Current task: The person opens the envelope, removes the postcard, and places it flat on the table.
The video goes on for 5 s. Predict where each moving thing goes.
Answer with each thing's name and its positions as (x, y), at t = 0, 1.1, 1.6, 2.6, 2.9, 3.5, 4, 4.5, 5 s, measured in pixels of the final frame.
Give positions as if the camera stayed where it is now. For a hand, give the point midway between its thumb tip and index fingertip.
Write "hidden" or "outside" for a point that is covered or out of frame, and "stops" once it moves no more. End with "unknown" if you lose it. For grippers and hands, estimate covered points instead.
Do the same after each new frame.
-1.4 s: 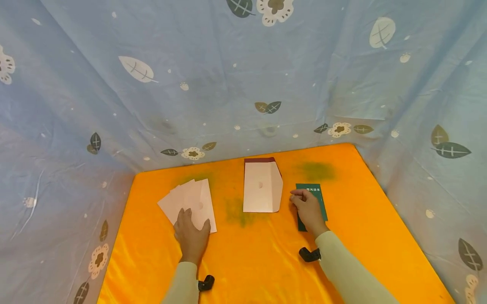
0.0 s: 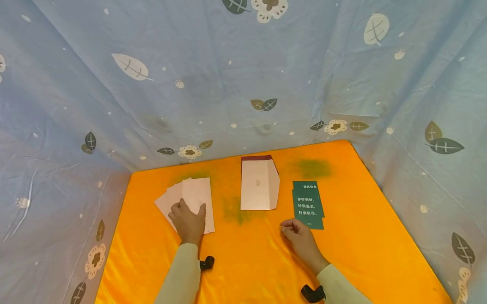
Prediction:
pink envelope: (199, 204) (202, 204) (205, 200) (235, 213) (244, 223) (253, 243) (257, 247) stops
left hand: (193, 202) (188, 203) (190, 201) (219, 215) (228, 223) (237, 243) (239, 247) (247, 236) (253, 244)

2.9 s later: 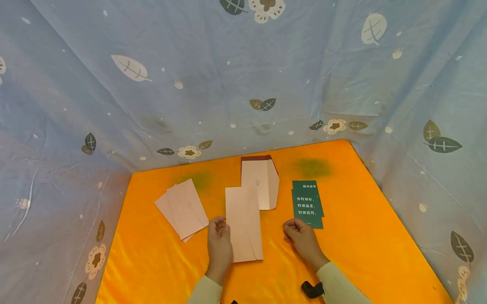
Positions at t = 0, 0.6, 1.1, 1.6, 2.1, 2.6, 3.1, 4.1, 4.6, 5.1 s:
pink envelope: (243, 223) (253, 242) (257, 246) stops
left hand: (227, 223) (237, 243) (239, 247) (247, 236) (253, 243) stops
right hand: (286, 228) (285, 227) (285, 228) (285, 228) (285, 228) (280, 232) (267, 244) (266, 244) (273, 240) (279, 238)

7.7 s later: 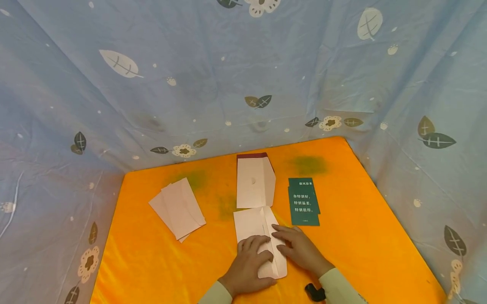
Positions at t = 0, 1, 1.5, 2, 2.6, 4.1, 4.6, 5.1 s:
right hand: (276, 241) (276, 241) (269, 239) (268, 239) (266, 244) (265, 241) (265, 228) (262, 236)

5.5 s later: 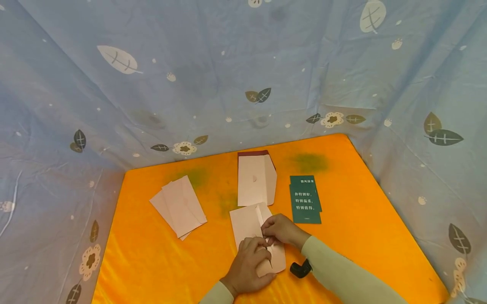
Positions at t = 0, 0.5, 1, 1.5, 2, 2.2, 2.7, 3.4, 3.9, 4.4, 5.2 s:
green postcard with white text: hidden (265, 239) (265, 237) (269, 228) (274, 219) (274, 212) (276, 201) (278, 195) (281, 192) (284, 189) (294, 186)
right hand: (264, 236) (267, 230) (269, 227) (277, 216) (283, 203) (285, 198) (290, 190) (294, 184) (297, 181) (302, 178) (312, 177)

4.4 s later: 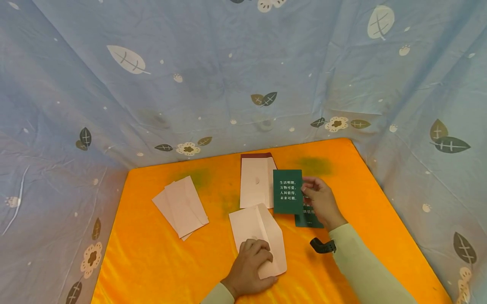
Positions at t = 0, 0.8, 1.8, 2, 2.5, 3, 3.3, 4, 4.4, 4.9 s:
pink envelope: (256, 240) (256, 240) (256, 240) (256, 240) (257, 240) (256, 240) (256, 240) (255, 239) (256, 237) (265, 223)
green postcard with white text: (288, 192) (297, 189) (306, 195) (305, 197) (306, 200) stops
right hand: (305, 182) (315, 180) (323, 186) (323, 188) (323, 192) (318, 194) (292, 209) (279, 231) (278, 233) (289, 218)

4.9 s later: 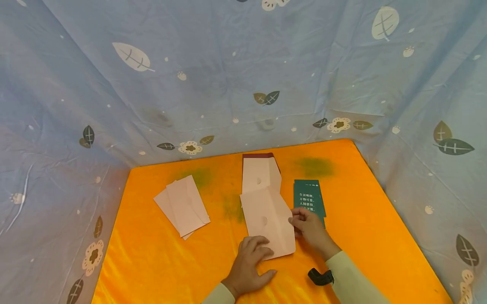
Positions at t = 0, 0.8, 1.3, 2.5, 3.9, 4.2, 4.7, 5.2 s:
pink envelope: (266, 223) (270, 201) (268, 189) (262, 183) stops
left hand: (276, 265) (274, 262) (274, 263) (274, 263) (237, 234) (199, 219) (180, 215) (183, 218)
right hand: (290, 218) (294, 198) (292, 188) (286, 181) (275, 229) stops

